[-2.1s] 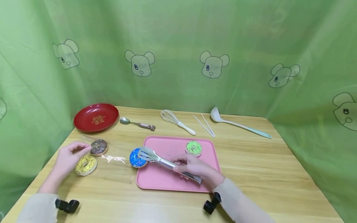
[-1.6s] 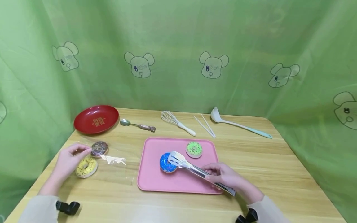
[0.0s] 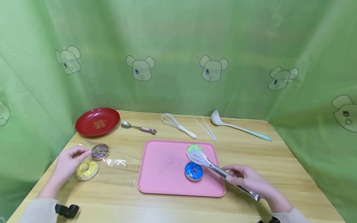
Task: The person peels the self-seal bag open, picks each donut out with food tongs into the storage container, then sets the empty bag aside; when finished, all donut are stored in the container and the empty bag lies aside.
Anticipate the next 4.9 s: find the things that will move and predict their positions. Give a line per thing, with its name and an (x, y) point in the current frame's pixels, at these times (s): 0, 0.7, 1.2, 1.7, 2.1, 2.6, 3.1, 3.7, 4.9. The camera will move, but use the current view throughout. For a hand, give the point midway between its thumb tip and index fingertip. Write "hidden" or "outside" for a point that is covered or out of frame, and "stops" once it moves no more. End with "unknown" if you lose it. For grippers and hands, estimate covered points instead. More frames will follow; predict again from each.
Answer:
metal food tongs: (222, 173) (193, 166) (168, 168) (156, 169) (146, 168) (136, 163) (133, 159) (127, 159) (129, 158)
right hand: (232, 173) (204, 166) (179, 168) (167, 169) (158, 168) (148, 163) (144, 161) (139, 159) (140, 158)

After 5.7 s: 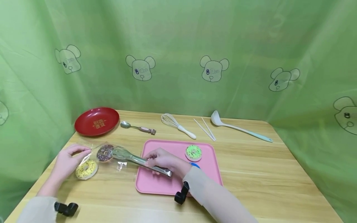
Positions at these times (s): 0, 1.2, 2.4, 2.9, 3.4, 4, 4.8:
metal food tongs: (141, 162) (175, 169) (203, 166) (205, 164) (184, 164) (164, 165) (149, 162)
chocolate sprinkled donut: (105, 153) (138, 156) (165, 150) stops
right hand: (153, 162) (185, 169) (213, 166) (214, 164) (193, 164) (172, 164) (161, 163)

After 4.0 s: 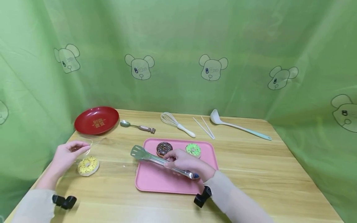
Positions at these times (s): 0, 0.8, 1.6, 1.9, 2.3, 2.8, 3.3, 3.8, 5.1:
metal food tongs: (164, 164) (149, 161) (136, 161) (132, 162) (126, 163) (121, 164) (126, 162) (138, 163) (181, 169)
yellow frosted donut: (88, 166) (88, 166) (88, 166) (88, 166) (88, 166) (88, 166) (91, 160) (103, 159) (144, 158)
right hand: (172, 162) (160, 161) (149, 161) (146, 163) (140, 163) (135, 164) (139, 163) (150, 164) (192, 169)

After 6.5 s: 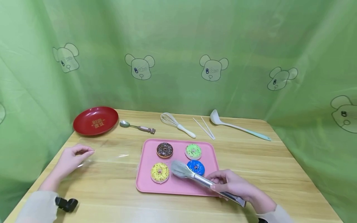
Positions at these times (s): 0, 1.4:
metal food tongs: (206, 182) (257, 170)
left hand: (104, 150) (109, 156)
right hand: (216, 182) (265, 170)

